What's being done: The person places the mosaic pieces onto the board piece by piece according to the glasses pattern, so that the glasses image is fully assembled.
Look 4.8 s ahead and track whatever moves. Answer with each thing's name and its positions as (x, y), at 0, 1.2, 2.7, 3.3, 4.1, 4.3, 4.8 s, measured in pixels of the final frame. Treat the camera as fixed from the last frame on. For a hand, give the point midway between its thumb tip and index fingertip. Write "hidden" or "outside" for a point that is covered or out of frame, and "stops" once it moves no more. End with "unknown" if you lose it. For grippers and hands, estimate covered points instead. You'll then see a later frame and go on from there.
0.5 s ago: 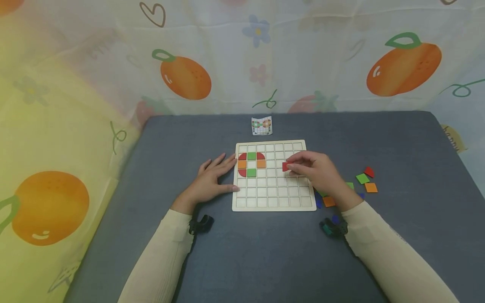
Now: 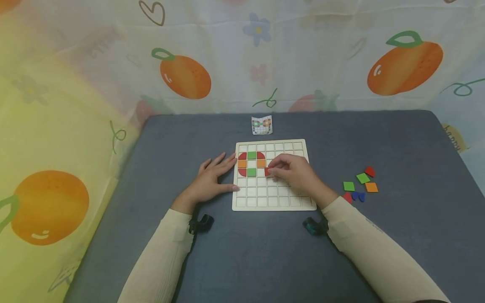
right hand: (265, 170) (256, 165) (296, 153) (333, 150) (364, 153) (357, 164) (351, 176)

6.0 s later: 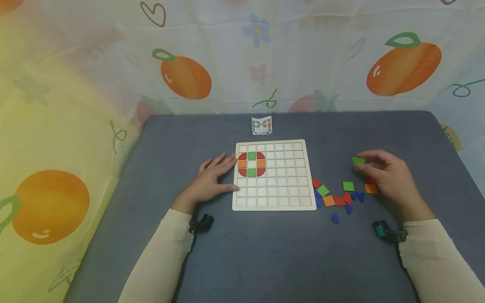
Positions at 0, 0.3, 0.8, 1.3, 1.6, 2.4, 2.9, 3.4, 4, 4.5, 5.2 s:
green square tile: (358, 162) (347, 163) (330, 161) (314, 159) (303, 159) (277, 161) (271, 161) stops
right hand: (351, 161) (343, 160) (325, 159) (309, 159) (299, 159) (273, 161) (267, 162) (267, 156) (280, 149) (301, 152) (312, 174)

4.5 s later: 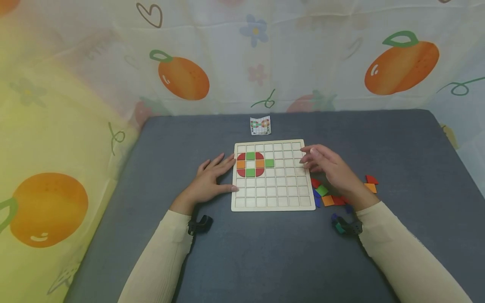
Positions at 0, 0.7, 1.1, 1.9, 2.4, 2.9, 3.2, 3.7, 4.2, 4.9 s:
green square tile: (322, 190) (322, 190) (322, 190) (326, 183) (327, 176) (323, 171) (320, 167) (310, 165) (293, 162) (281, 161)
right hand: (299, 152) (310, 173) (313, 187) (316, 185) (318, 178) (317, 172) (316, 169) (306, 166) (290, 161) (277, 162)

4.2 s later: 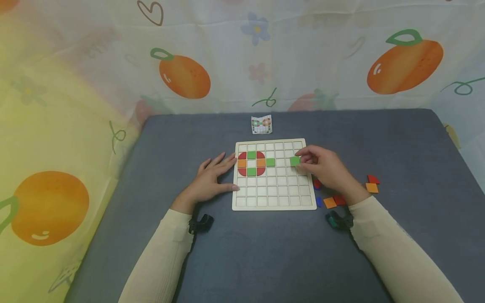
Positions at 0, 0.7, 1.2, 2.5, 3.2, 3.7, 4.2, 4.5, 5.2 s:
green square tile: (295, 162) (283, 161) stops
red quarter-circle tile: (316, 183) (316, 183) (316, 183) (316, 183) (315, 180) (320, 174) (321, 168) (314, 167) (304, 157)
right hand: (292, 161) (278, 161) (275, 160) (311, 162) (309, 181) (312, 178) (312, 170) (310, 165) (301, 155)

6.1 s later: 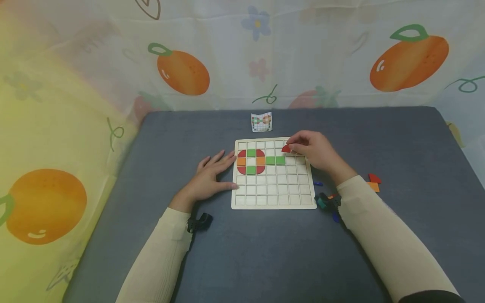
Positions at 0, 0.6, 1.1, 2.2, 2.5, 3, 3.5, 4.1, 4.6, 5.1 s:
orange square tile: (331, 198) (331, 198) (331, 198) (331, 198) (331, 198) (331, 198) (331, 198) (332, 191) (333, 183) (331, 174)
right hand: (284, 146) (278, 148) (277, 149) (290, 139) (303, 140) (321, 151) (317, 180) (320, 190) (323, 184) (326, 173)

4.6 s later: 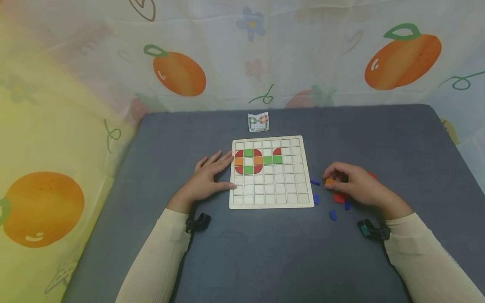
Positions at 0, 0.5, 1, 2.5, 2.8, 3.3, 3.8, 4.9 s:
orange square tile: (330, 182) (327, 172) (327, 169) (296, 147) (292, 146) (289, 149) stops
right hand: (319, 183) (322, 172) (322, 169) (293, 147) (288, 146) (284, 148) (283, 144) (309, 136)

